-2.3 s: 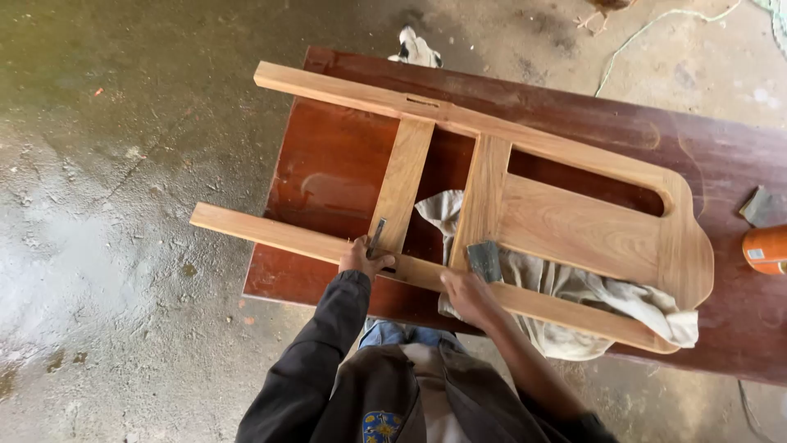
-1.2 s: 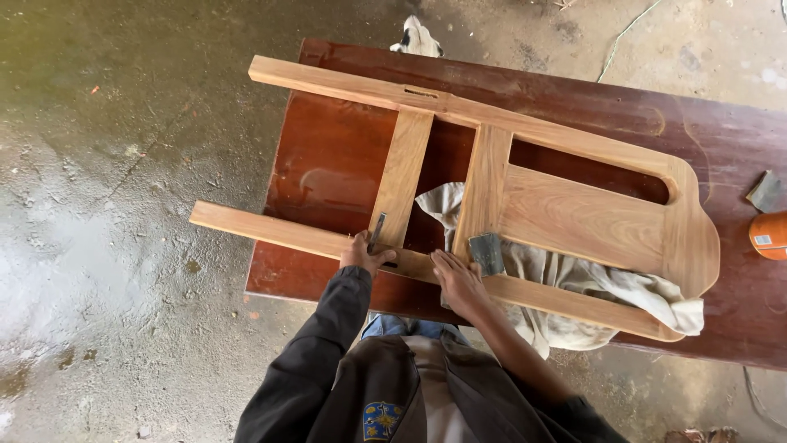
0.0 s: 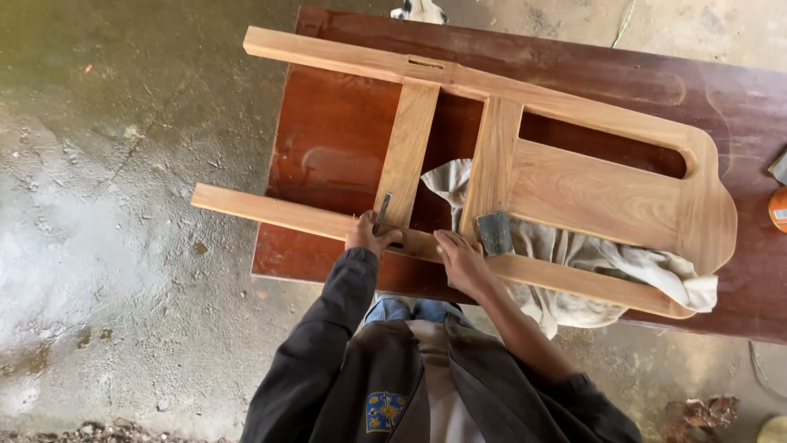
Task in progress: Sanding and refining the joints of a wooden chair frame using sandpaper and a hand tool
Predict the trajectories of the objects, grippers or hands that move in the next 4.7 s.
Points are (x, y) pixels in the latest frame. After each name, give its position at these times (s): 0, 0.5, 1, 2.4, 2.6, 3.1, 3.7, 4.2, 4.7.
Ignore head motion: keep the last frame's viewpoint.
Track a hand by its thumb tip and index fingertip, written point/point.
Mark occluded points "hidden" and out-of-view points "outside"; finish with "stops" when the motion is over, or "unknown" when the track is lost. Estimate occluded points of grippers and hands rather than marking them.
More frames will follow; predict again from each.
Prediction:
chisel with blue handle: (381, 214) (379, 217) (361, 227) (308, 253) (304, 253) (295, 257) (363, 222) stops
reddish-brown sandpaper piece: hidden hidden hidden (502, 233) (476, 268) (408, 265) hidden hidden hidden
left hand: (395, 227)/(365, 209) (393, 233)/(372, 211) (376, 241)/(349, 217) (325, 261)/(315, 254) (320, 257)/(316, 263) (312, 259)/(309, 257) (376, 235)/(356, 213) stops
right hand: (440, 248)/(434, 231) (466, 246)/(455, 228) (429, 241)/(424, 224) (514, 231)/(510, 239) (476, 264)/(476, 271) (411, 275)/(404, 272) (418, 252)/(421, 229) (418, 243)/(422, 220) (463, 243)/(452, 227)

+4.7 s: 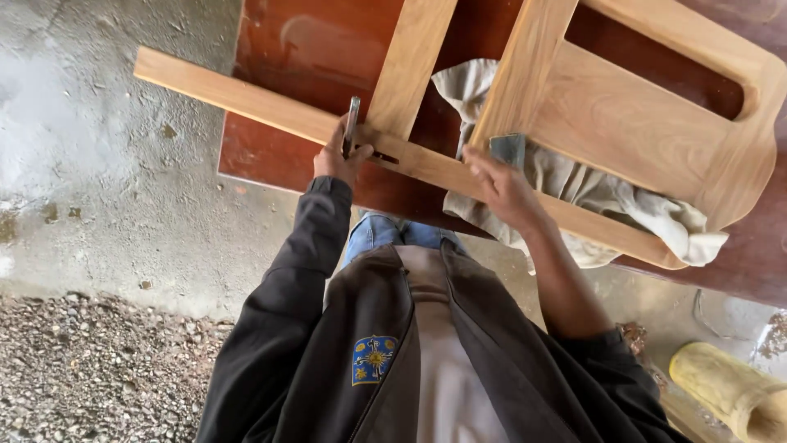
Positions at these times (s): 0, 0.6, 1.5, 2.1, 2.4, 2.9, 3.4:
chisel with blue handle: (350, 128) (342, 129) (342, 132) (303, 140) (241, 148) (166, 133) (97, 147)
left hand: (373, 147)/(346, 115) (368, 144)/(316, 114) (366, 142)/(315, 119) (321, 147)/(277, 130) (261, 152)/(235, 139) (190, 136)/(189, 130) (119, 148)/(126, 146)
right hand: (471, 171)/(461, 150) (436, 170)/(432, 150) (434, 168)/(421, 149) (437, 173)/(425, 151) (437, 176)/(426, 155) (348, 136)/(336, 115) (305, 126)/(295, 103)

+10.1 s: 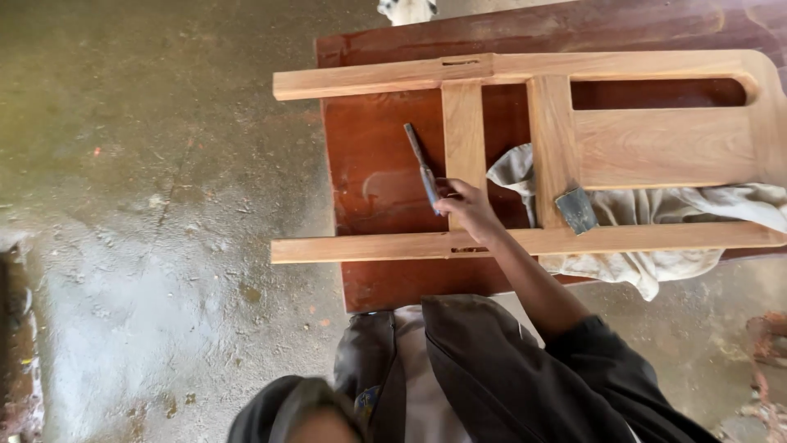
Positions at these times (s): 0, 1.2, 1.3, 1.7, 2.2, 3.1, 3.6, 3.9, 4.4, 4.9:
right hand: (435, 204)/(435, 181) (455, 219)/(447, 208) (440, 227)/(430, 215) (427, 223)/(418, 209) (404, 233)/(395, 220) (346, 252)/(333, 240) (275, 249)/(259, 237) (272, 253)/(255, 241) (264, 249)/(254, 238) (272, 252)/(258, 243)

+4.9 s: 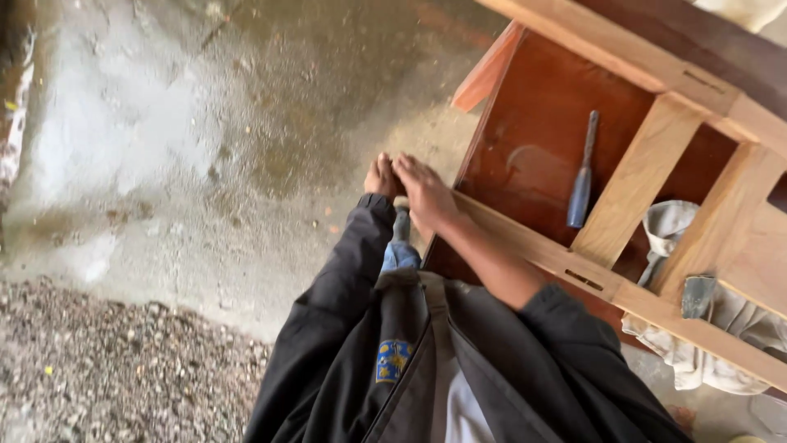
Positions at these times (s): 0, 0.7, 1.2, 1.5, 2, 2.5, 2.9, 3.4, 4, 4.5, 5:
right hand: (402, 179)/(393, 162) (404, 176)/(396, 158) (410, 190)/(398, 170) (416, 195)/(404, 177) (424, 188)/(417, 170) (439, 198)/(432, 182) (449, 198)/(442, 182) (469, 217)/(461, 197) (486, 224)/(475, 208) (493, 231)/(483, 215) (494, 236)/(486, 219)

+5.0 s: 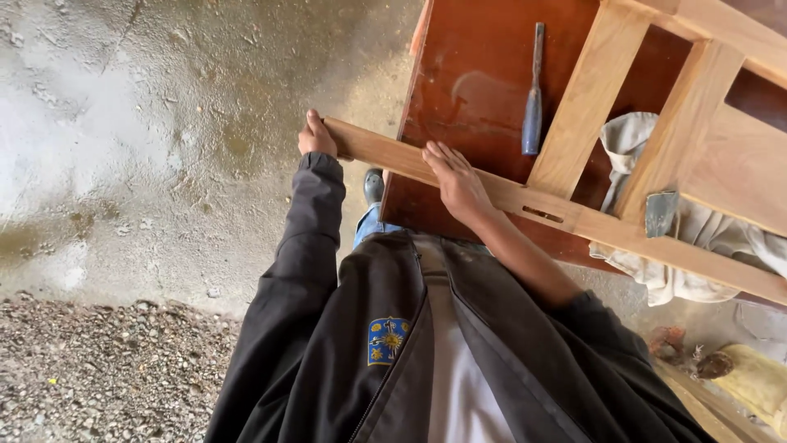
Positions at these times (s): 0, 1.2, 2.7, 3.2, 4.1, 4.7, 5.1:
right hand: (436, 168)/(426, 151) (419, 164)/(398, 148) (382, 152)/(361, 134) (463, 177)/(449, 152) (494, 177)/(484, 155) (518, 182)/(512, 165) (521, 188)/(514, 168)

